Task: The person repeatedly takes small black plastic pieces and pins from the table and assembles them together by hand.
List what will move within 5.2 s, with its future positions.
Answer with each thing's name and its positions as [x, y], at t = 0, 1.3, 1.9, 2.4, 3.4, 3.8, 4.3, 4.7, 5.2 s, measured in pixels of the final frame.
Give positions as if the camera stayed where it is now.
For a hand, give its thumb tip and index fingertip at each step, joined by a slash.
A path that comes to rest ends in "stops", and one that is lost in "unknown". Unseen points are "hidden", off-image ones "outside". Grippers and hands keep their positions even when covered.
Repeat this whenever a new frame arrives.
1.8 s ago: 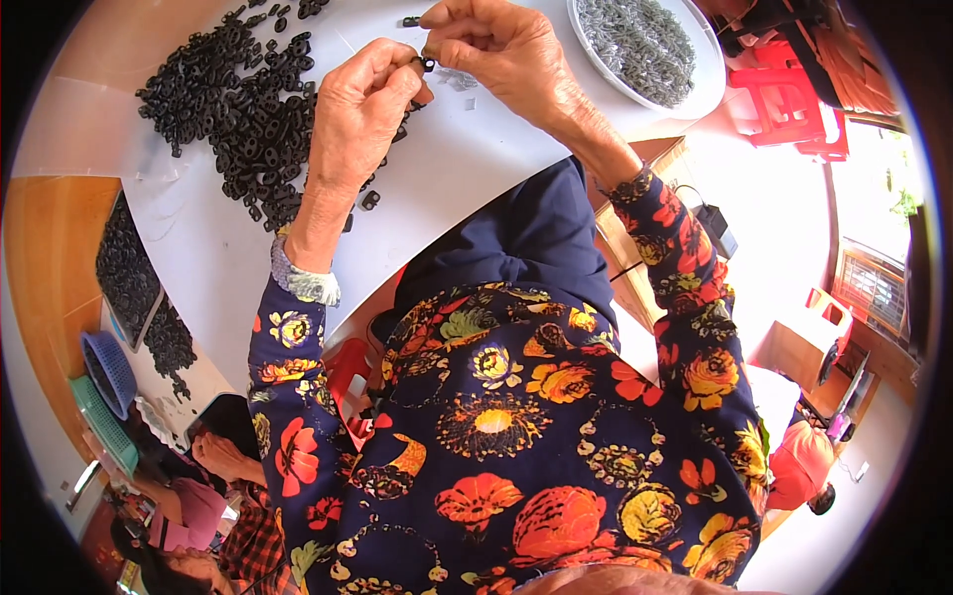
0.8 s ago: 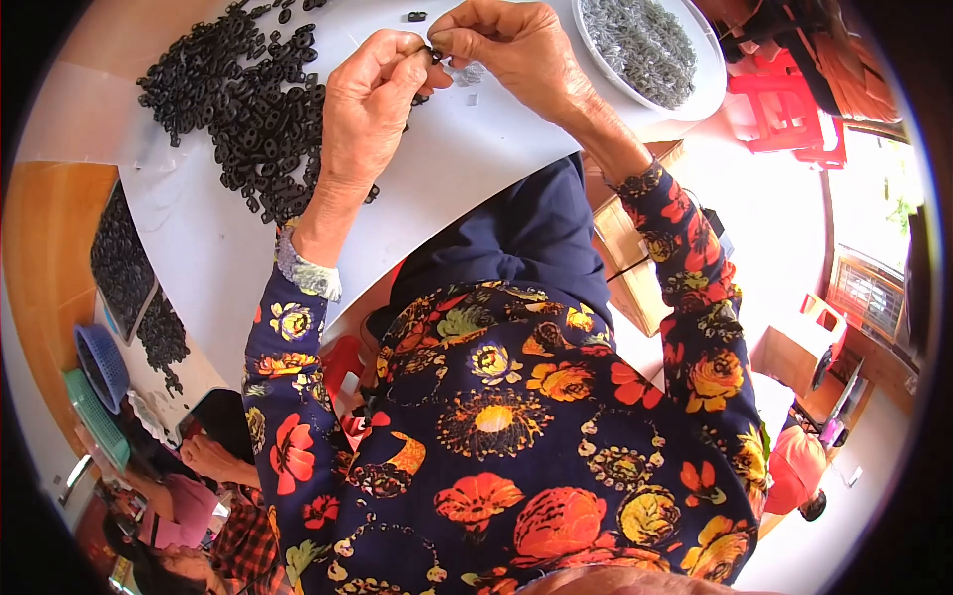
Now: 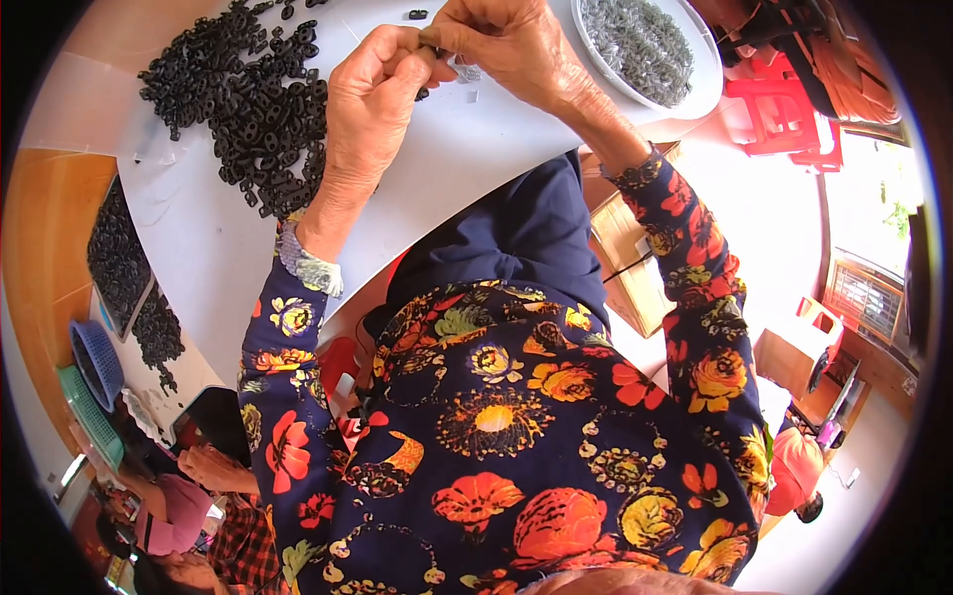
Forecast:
small black plastic piece: [436, 49] [438, 52] [432, 33] [476, 55] [469, 68] [466, 73] [443, 73] [441, 61] [440, 61]
black oval plastic piece: hidden hidden hidden hidden hidden hidden [379, 57] [423, 53] [420, 52]
left hand: [428, 55]/[440, 52] [427, 51]/[442, 54] [334, 21]/[351, 21] [349, 70]/[357, 57] [319, 96]/[328, 79] [322, 86]/[314, 82] [363, 55]/[379, 58] [405, 50]/[424, 54] [411, 49]/[428, 48]
right hand: [442, 30]/[436, 40] [437, 26]/[442, 43] [441, 15]/[441, 22] [474, 67]/[477, 58] [478, 76]/[477, 67] [469, 83]/[468, 72] [452, 81]/[445, 69] [452, 60]/[441, 46] [448, 60]/[435, 48]

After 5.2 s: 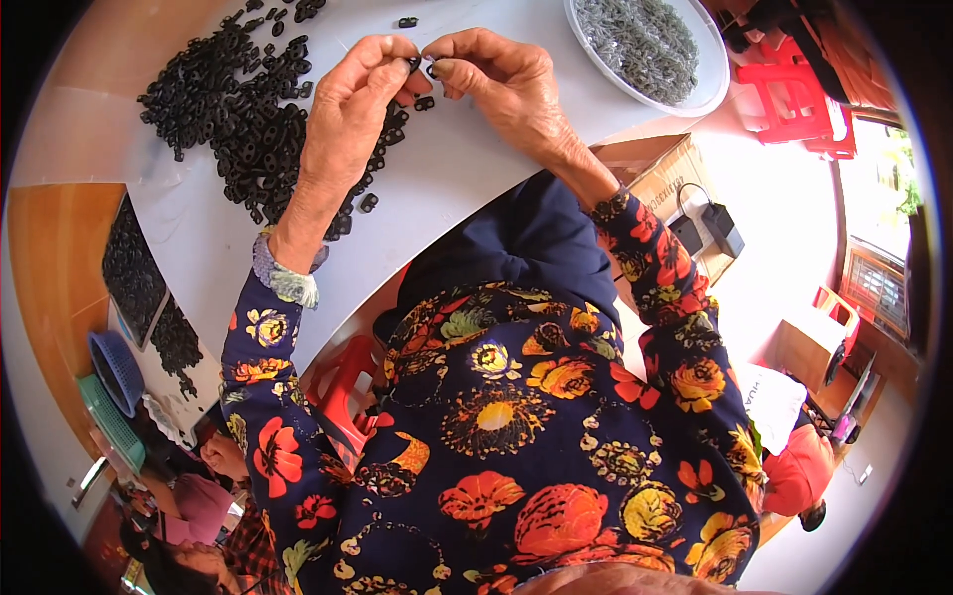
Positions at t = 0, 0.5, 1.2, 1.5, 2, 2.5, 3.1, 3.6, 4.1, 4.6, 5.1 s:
small black plastic piece: [432, 70] [429, 70] [435, 61] [436, 56] [432, 61] [424, 87] [422, 86] [426, 77] [430, 84] [432, 94] hidden
black oval plastic piece: [412, 62] [413, 51] [434, 43] [434, 42] [428, 49] [422, 77] [421, 77] [424, 73] [428, 78] [429, 88] hidden
left hand: [403, 60]/[420, 57] [399, 55]/[418, 63] [426, 45]/[430, 64] [428, 42]/[430, 63] [413, 43]/[412, 68] [405, 68]/[399, 90] [408, 69]/[400, 90] [411, 68]/[407, 84] [414, 74]/[413, 89] [419, 79]/[419, 100] [445, 102]/[447, 142]
right hand: [440, 69]/[427, 57] [442, 68]/[435, 44] [449, 61]/[441, 33] [453, 54]/[444, 27] [438, 71]/[433, 38] [416, 106]/[419, 68] [418, 105]/[421, 70] [422, 93]/[431, 71] [425, 99]/[435, 79] [428, 105]/[437, 86] outside

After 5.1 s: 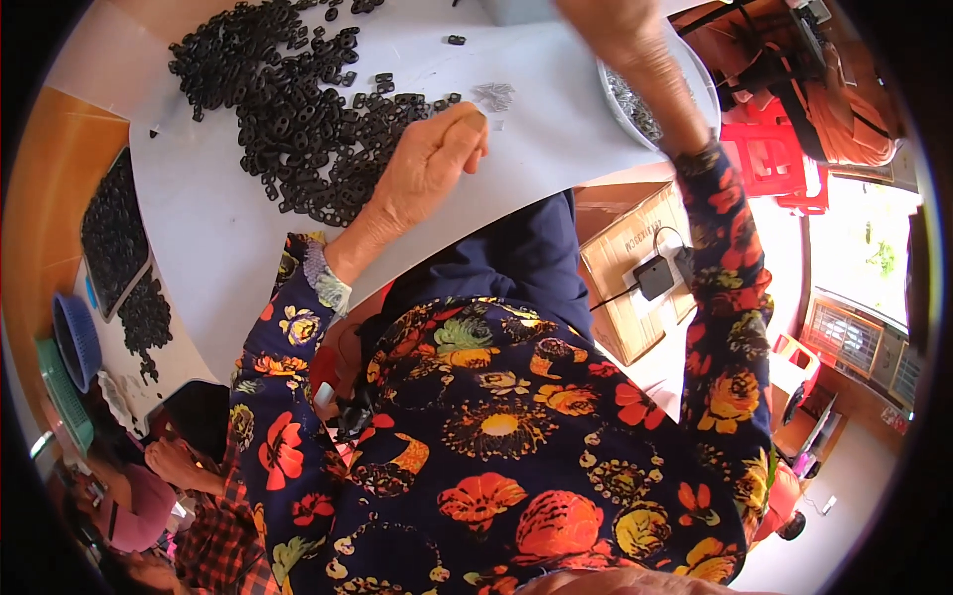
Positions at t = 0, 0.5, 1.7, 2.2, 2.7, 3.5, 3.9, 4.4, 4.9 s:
small black plastic piece: [456, 40] [462, 39] [452, 84] [456, 84] [440, 80] [460, 90] stops
small metal spring pin: hidden hidden hidden hidden hidden [479, 66] [465, 80] stops
left hand: [487, 116]/[475, 154] [493, 118]/[485, 153] [446, 86]/[460, 97] [445, 86]/[457, 94] [428, 78]/[441, 85] [445, 90]/[462, 95] stops
right hand: outside [468, 33]/[476, 32] [468, 79]/[463, 83] [480, 46]/[484, 50] [499, 70]/[499, 72] [483, 71]/[480, 70] [478, 76]/[469, 61] stops

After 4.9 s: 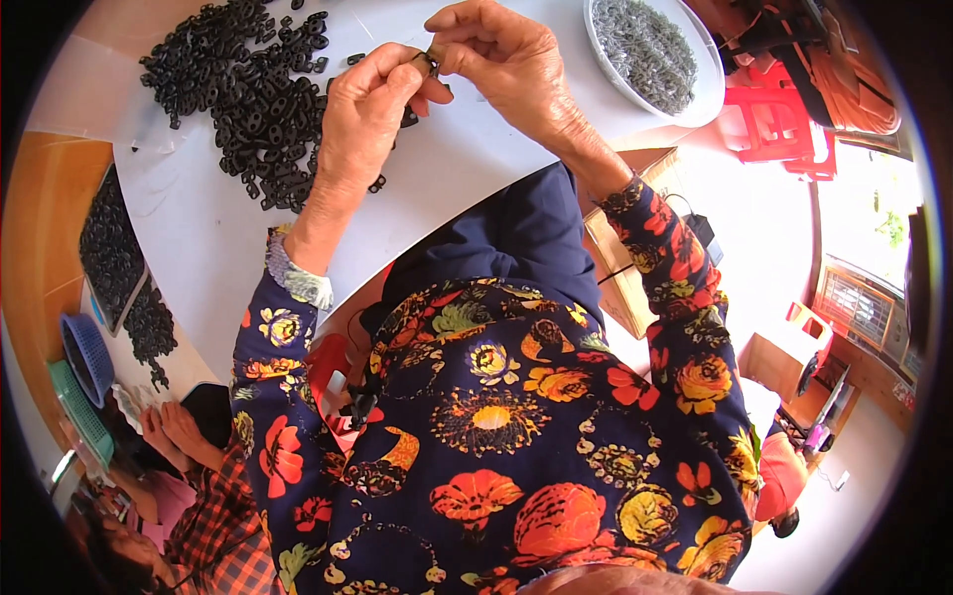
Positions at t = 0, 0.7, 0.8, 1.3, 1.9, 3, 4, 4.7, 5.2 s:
small black plastic piece: [429, 62] [436, 66] [431, 63] [431, 67] [421, 53] [436, 96] [421, 101] [422, 101] [436, 79]
left hand: [416, 61]/[433, 70] [426, 69]/[443, 76] [423, 68]/[440, 76] [418, 68]/[437, 74] [412, 63]/[436, 66] [304, 57]/[309, 41] [340, 50]/[334, 49] [361, 41]/[347, 41] [388, 40]/[397, 26]
right hand: [443, 49]/[433, 31] [435, 43]/[438, 57] [438, 38]/[437, 51] [431, 46]/[434, 60] [431, 52]/[434, 60] [445, 98]/[438, 90] [435, 110]/[428, 98] [435, 110]/[428, 97] [446, 88]/[438, 75]

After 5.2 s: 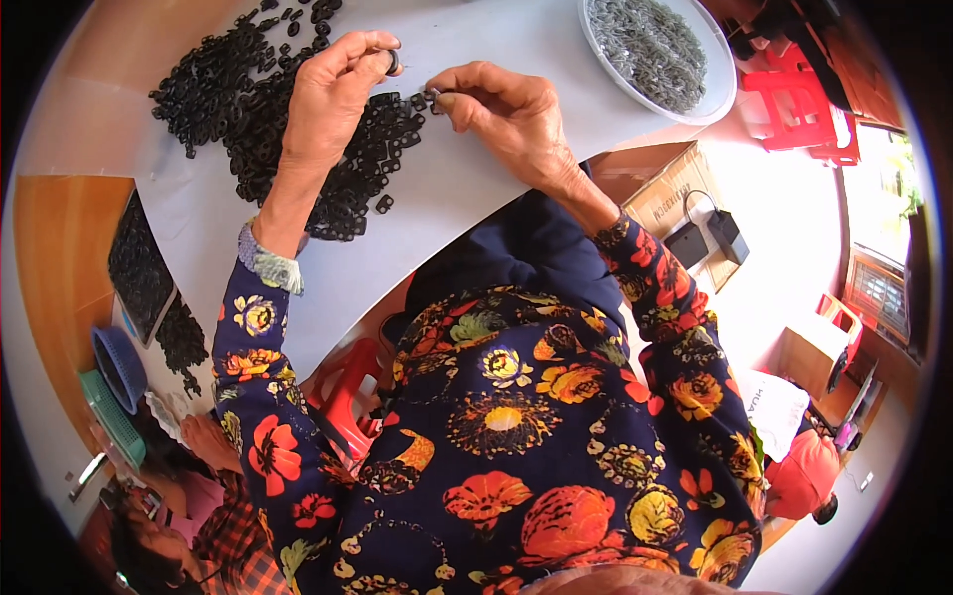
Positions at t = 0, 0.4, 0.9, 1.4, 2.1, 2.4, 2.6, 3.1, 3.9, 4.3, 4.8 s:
small black plastic piece: [435, 95] [437, 82] [439, 85] [450, 80] [443, 84] [442, 87] [441, 87] [443, 93] [451, 105] [450, 101] hidden
black oval plastic piece: [393, 62] [423, 74] [432, 71] [445, 65] [441, 71] [443, 75] [441, 76] [441, 84] [450, 100] [448, 95] hidden
left hand: [386, 60]/[394, 44] [415, 58]/[427, 57] [427, 56]/[435, 46] [437, 65]/[439, 81] [432, 70]/[438, 93] [430, 77]/[433, 93] [427, 78]/[428, 93] [423, 79]/[413, 100] [432, 94]/[424, 110] [426, 82]/[426, 118] [427, 103]/[432, 146]
right hand: [445, 104]/[437, 91] [452, 87]/[446, 69] [451, 90]/[450, 71] [466, 78]/[465, 54] [464, 87]/[459, 57] [464, 91]/[452, 61] [459, 94]/[446, 63] [434, 116]/[441, 81] [438, 122]/[448, 99] [439, 115]/[453, 89] outside

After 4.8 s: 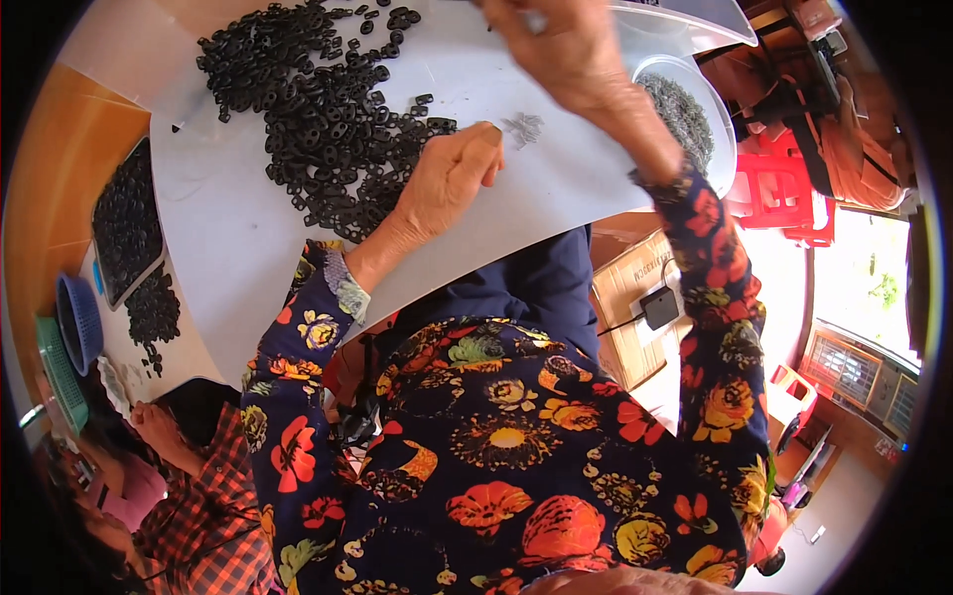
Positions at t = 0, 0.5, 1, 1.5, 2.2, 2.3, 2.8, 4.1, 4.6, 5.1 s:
small black plastic piece: hidden hidden hidden hidden [480, 101] [484, 103] [482, 98] [487, 115] [507, 134] [507, 132]
left hand: [492, 134]/[478, 174] [531, 148]/[515, 172] [527, 149]/[508, 171] [527, 143]/[508, 172] [464, 91]/[489, 116] [465, 93]/[486, 115] [469, 98]/[483, 104] [480, 115]/[489, 124] [501, 130]/[512, 141] [500, 130]/[509, 141]
right hand: outside [405, 25]/[410, 22] [443, 57]/[443, 56] [440, 95]/[440, 91] [491, 100]/[483, 95] [493, 101]/[485, 95] [498, 105]/[494, 104] [537, 93]/[536, 92] [523, 121]/[515, 115] [526, 119]/[525, 101]

